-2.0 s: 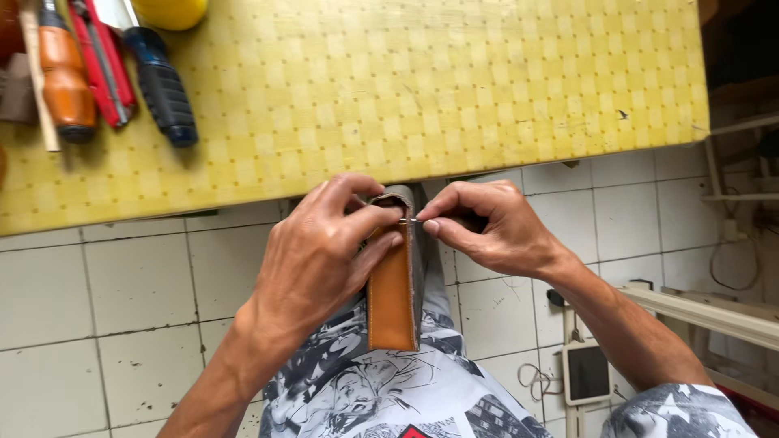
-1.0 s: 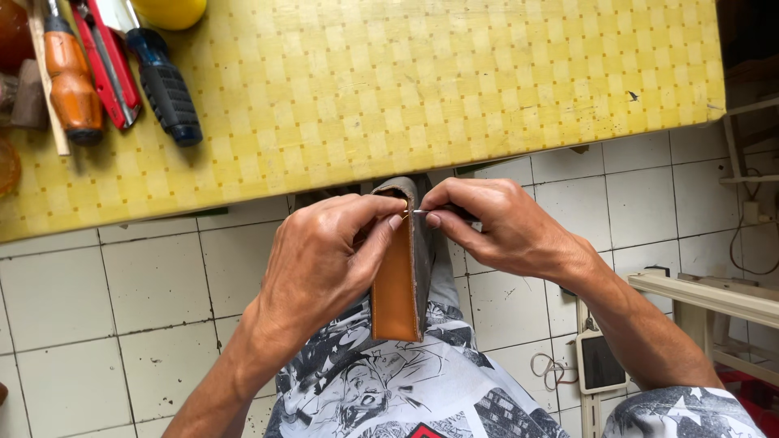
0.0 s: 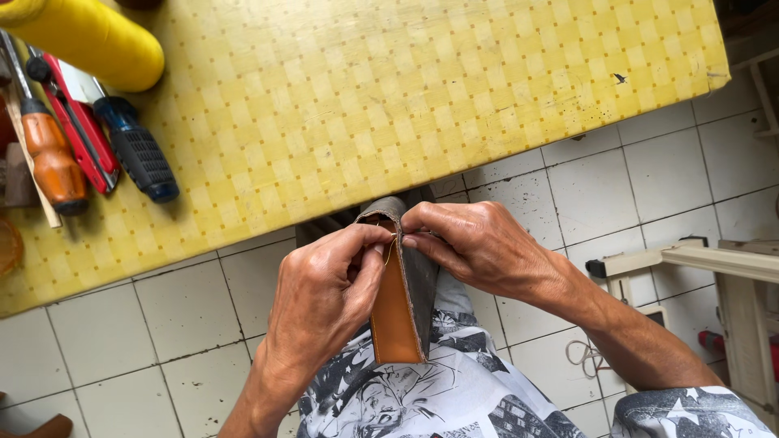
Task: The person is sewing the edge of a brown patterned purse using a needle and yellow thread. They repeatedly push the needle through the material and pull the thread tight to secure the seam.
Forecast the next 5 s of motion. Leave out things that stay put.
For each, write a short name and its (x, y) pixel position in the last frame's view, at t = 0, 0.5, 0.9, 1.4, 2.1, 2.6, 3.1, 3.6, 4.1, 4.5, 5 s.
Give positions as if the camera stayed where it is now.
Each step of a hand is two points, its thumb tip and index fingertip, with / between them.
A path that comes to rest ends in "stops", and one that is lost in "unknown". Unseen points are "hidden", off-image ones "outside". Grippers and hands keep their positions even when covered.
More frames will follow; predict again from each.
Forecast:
brown patterned purse: (400, 280) (408, 278) (417, 275) (410, 269) (401, 276) (406, 273) (407, 275) (404, 275) (417, 267) stops
sewing needle with dark handle: (421, 232) (432, 230) (440, 228) (445, 209) (460, 234) (455, 230) (420, 226) (436, 215) (556, 236) (456, 236) (455, 236)
yellow thread: (388, 252) (390, 249) (405, 225) (411, 219) (386, 240) (409, 234) (393, 233) (402, 230) (392, 258) (392, 253) (389, 247)
left hand: (375, 246)/(388, 240) (384, 241)/(396, 239) (388, 241)/(390, 241) (371, 244)/(376, 236) (336, 244)/(337, 238) (361, 241)/(366, 233) (366, 239)/(371, 231) (348, 245)/(349, 239) (366, 297)/(370, 314) (362, 299)/(371, 313) (350, 310)/(362, 319)
right hand: (406, 242)/(406, 232) (409, 237)/(412, 232) (406, 242)/(417, 222) (448, 205)/(431, 220) (442, 241)/(441, 222) (450, 226)/(442, 236) (407, 238)/(416, 223) (431, 202)/(436, 206) (550, 234)/(555, 227) (416, 256)/(413, 229) (428, 249)/(426, 242)

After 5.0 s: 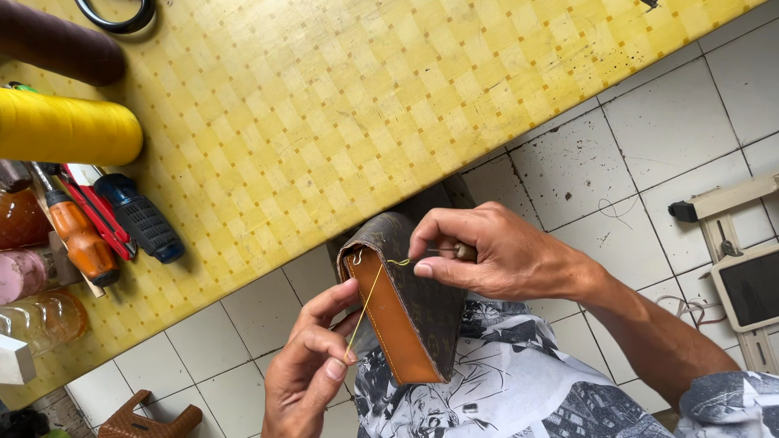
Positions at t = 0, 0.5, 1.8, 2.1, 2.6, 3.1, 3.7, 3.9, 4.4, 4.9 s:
brown patterned purse: (403, 296) (406, 295) (399, 293) (399, 285) (376, 294) (374, 307) (374, 319) stops
sewing needle with dark handle: (449, 252) (448, 242) (446, 248) (467, 224) (387, 258) (386, 282) (352, 285) stops
yellow thread: (375, 280) (361, 282) (356, 265) (365, 268) (330, 271) (321, 296) hidden hidden hidden (324, 296)
left hand: (337, 358)/(355, 363) (272, 363)/(283, 369) (363, 251)/(354, 290) (404, 306)/(349, 280) (342, 283)/(342, 280) (334, 307)/(333, 305) (334, 303)/(338, 300) stops
right hand: (419, 274)/(418, 263) (413, 256)/(412, 244) (414, 255)/(416, 254) (444, 237)/(435, 200) (390, 279)/(376, 251) (395, 297)/(382, 280) (357, 291)/(344, 282) stops

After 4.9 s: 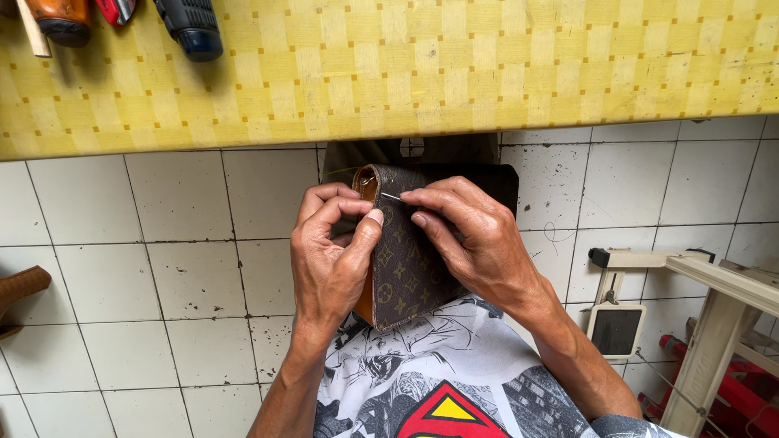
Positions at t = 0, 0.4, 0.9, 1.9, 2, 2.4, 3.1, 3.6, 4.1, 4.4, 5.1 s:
brown patterned purse: (407, 248) (407, 249) (397, 243) (444, 229) (443, 228) (430, 225) (419, 223) (418, 225) (394, 229) (356, 262) (325, 313)
sewing needle with dark handle: (410, 202) (410, 203) (450, 226) (554, 187) (558, 187) (570, 182) (553, 186) (552, 174) (535, 188) (508, 207) (455, 195)
yellow thread: (364, 202) (365, 203) (399, 214) (492, 186) (496, 186) hidden hidden hidden (321, 168) (321, 168) (355, 193)
left hand: (375, 215)/(375, 211) (376, 218)/(377, 214) (404, 242)/(399, 236) (472, 195)/(477, 153) (479, 192)/(476, 158) (462, 169)/(451, 186) (467, 169)/(452, 184) (468, 175)/(450, 183) (456, 169)/(451, 170) (411, 194)/(416, 167) (243, 214)/(208, 190)
right hand: (415, 210)/(402, 195) (415, 212)/(402, 198) (465, 243)/(447, 221) (539, 197)/(523, 179) (544, 201)/(531, 180) (543, 187)/(540, 179) (531, 176)/(521, 175) (521, 183)/(528, 178) (504, 193)/(502, 184) (479, 211)/(475, 201) (432, 204)/(421, 194)

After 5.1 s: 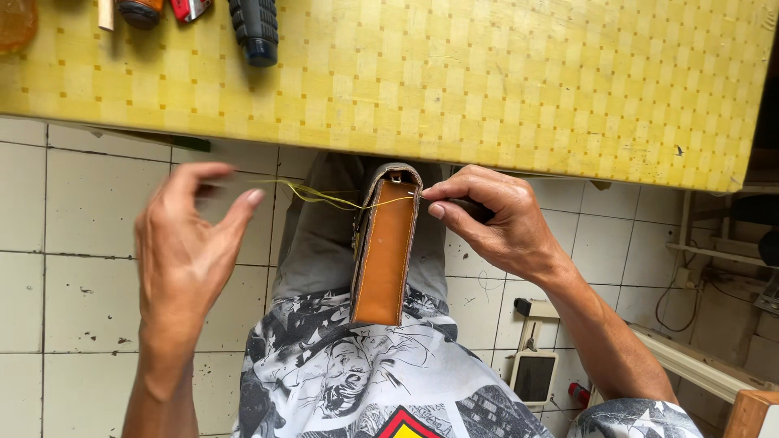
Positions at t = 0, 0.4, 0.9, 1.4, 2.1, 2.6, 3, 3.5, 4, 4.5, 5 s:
brown patterned purse: (385, 246) (385, 246) (385, 246) (385, 246) (393, 252) (387, 249) (386, 247) (388, 246) (400, 227) stops
sewing needle with dark handle: (453, 201) (456, 236) (453, 249) (461, 233) (456, 252) (454, 249) (435, 249) (427, 259) (451, 233) (448, 216) (441, 215)
yellow thread: (347, 203) (380, 243) (399, 257) (410, 251) (414, 254) (410, 252) (412, 252) (412, 263) (416, 225) (397, 208) (401, 206)
left hand: (259, 198)/(228, 172) (379, 254)/(369, 203) (388, 251)/(380, 261) (386, 290)/(389, 289) (406, 262)/(406, 248) (392, 267)/(399, 251) (396, 266)/(406, 251) (393, 270)/(403, 257) (418, 237)/(417, 225) (395, 207)/(389, 198) (375, 215)/(390, 204)
right hand: (433, 207)/(425, 198) (432, 247)/(425, 233) (431, 260)/(423, 246) (440, 242)/(434, 231) (436, 263)/(429, 250) (436, 256)/(427, 246) (430, 259)/(432, 250) (424, 261)/(425, 254) (431, 224)/(428, 219) (424, 209)/(423, 207) (442, 200)/(430, 220)

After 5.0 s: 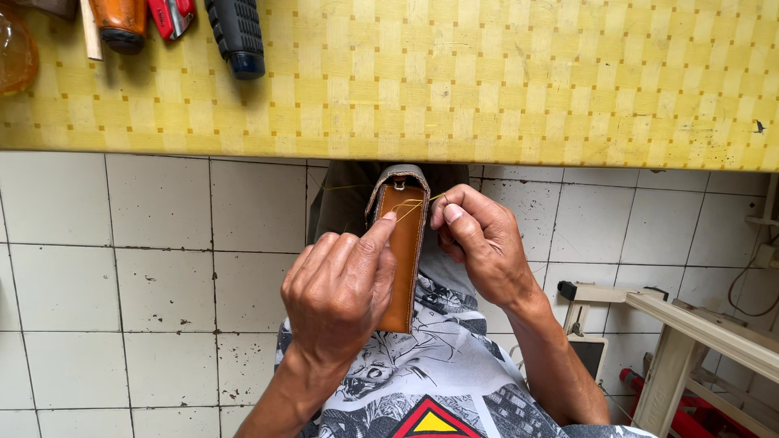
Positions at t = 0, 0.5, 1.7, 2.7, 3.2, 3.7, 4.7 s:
sewing needle with dark handle: (450, 221) (491, 214) (446, 227) (534, 218) (479, 217) (461, 212) (458, 212)
yellow thread: (413, 207) (429, 200) (399, 215) (412, 234) (408, 219) (412, 205) (391, 218)
left hand: (374, 229)/(388, 217) (373, 233)/(392, 225) (357, 235)/(373, 230) (389, 294)/(403, 301) (364, 278)/(381, 284) (385, 231)/(396, 210) (374, 230)/(371, 248)
right hand: (449, 206)/(438, 226) (495, 196)/(478, 213) (440, 220)/(436, 220) (505, 215)/(516, 197) (455, 218)/(458, 208) (436, 210)/(443, 215) (436, 207)/(429, 206)

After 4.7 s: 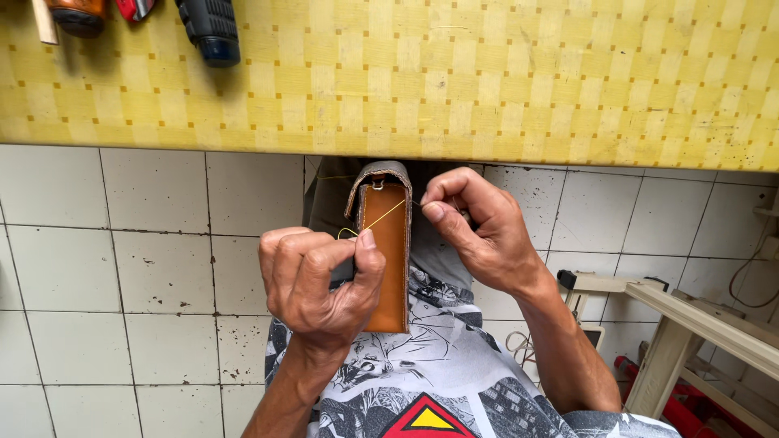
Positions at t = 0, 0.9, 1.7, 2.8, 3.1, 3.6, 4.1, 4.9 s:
brown patterned purse: (386, 246) (367, 237) (355, 235) (465, 258) (432, 242) (418, 239) (411, 248) (430, 242)
sewing needle with dark handle: (453, 212) (480, 220) (371, 203) (548, 246) (562, 261) (565, 284) (562, 294) (570, 319)
yellow thread: (382, 215) hidden hidden (346, 183) stops
left hand: (361, 232)/(357, 251) (366, 207)/(349, 184) (342, 205)/(332, 189) (486, 232)/(483, 228) (477, 238)/(479, 253) (483, 266)/(484, 268) (491, 285)/(494, 232) (515, 306)/(521, 264)
right hand: (429, 206)/(422, 204) (468, 229)/(473, 202) (376, 220)/(365, 198) (531, 252)/(527, 235) (546, 269)/(541, 251) (546, 287)/(542, 271) (543, 298)/(533, 280) (557, 317)/(550, 305)

